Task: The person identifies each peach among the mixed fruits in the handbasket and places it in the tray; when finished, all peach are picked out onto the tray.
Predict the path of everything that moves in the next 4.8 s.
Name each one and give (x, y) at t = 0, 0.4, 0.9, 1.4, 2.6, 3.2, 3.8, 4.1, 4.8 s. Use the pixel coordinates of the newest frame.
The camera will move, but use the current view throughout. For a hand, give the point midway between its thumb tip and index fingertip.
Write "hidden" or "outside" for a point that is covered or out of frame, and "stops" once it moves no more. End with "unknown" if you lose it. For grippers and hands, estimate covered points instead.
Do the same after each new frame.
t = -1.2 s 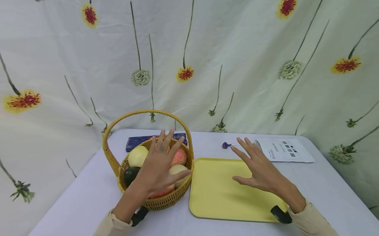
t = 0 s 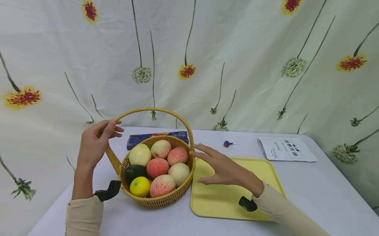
pink speckled peach: (162, 186) (162, 186) (162, 186) (162, 186) (161, 185) (162, 177) (172, 162) (181, 162) (193, 163)
right hand: (187, 166) (180, 166) (166, 170) (156, 176) (155, 182) (157, 172) (164, 155) (172, 157) (184, 159)

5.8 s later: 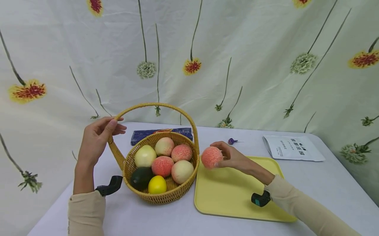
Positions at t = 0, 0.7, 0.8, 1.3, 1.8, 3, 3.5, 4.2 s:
pink speckled peach: (211, 157) (212, 161) (212, 162) (212, 164) (212, 163) (209, 166) stops
right hand: (204, 155) (205, 159) (205, 159) (204, 161) (204, 160) (185, 149) (167, 158) (160, 158)

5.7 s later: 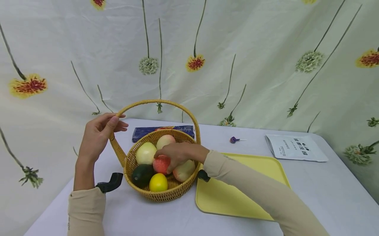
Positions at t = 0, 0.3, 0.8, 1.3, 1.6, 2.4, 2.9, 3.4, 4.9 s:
red peach: (162, 164) (162, 164) (162, 164) (161, 162) (161, 159) (166, 162) (171, 162) (180, 162) (204, 163)
right hand: (153, 165) (153, 164) (154, 163) (151, 161) (152, 158) (156, 160) (162, 159) (170, 159) (195, 160)

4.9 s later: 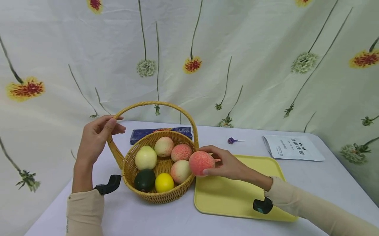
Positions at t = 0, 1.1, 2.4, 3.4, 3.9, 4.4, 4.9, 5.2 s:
red peach: (201, 163) (227, 151) (238, 158) (237, 163) (237, 163) (237, 163) (236, 160) (236, 160)
right hand: (192, 161) (218, 148) (229, 156) (228, 161) (229, 162) (228, 161) (227, 157) (225, 154)

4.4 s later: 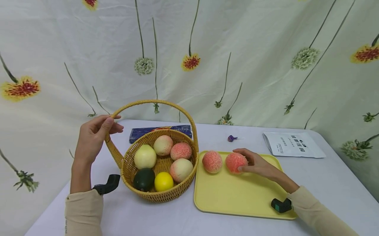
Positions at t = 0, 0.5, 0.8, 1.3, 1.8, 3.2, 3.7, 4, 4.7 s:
right hand: (228, 160) (227, 156) (225, 152) (206, 157) (189, 162) (171, 167) (168, 172) stops

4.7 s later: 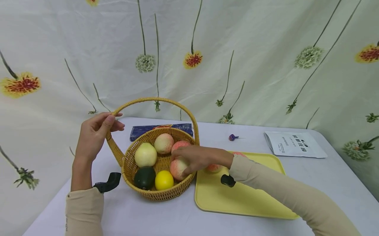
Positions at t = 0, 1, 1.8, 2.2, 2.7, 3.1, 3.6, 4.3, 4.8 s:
cream and pink peach: (181, 168) (181, 164) (184, 161) (187, 159) (192, 158) (197, 159) (204, 160) (217, 161) (233, 153)
right hand: (170, 169) (171, 161) (175, 158) (177, 155) (182, 155) (187, 157) (196, 158) (208, 160) (226, 151)

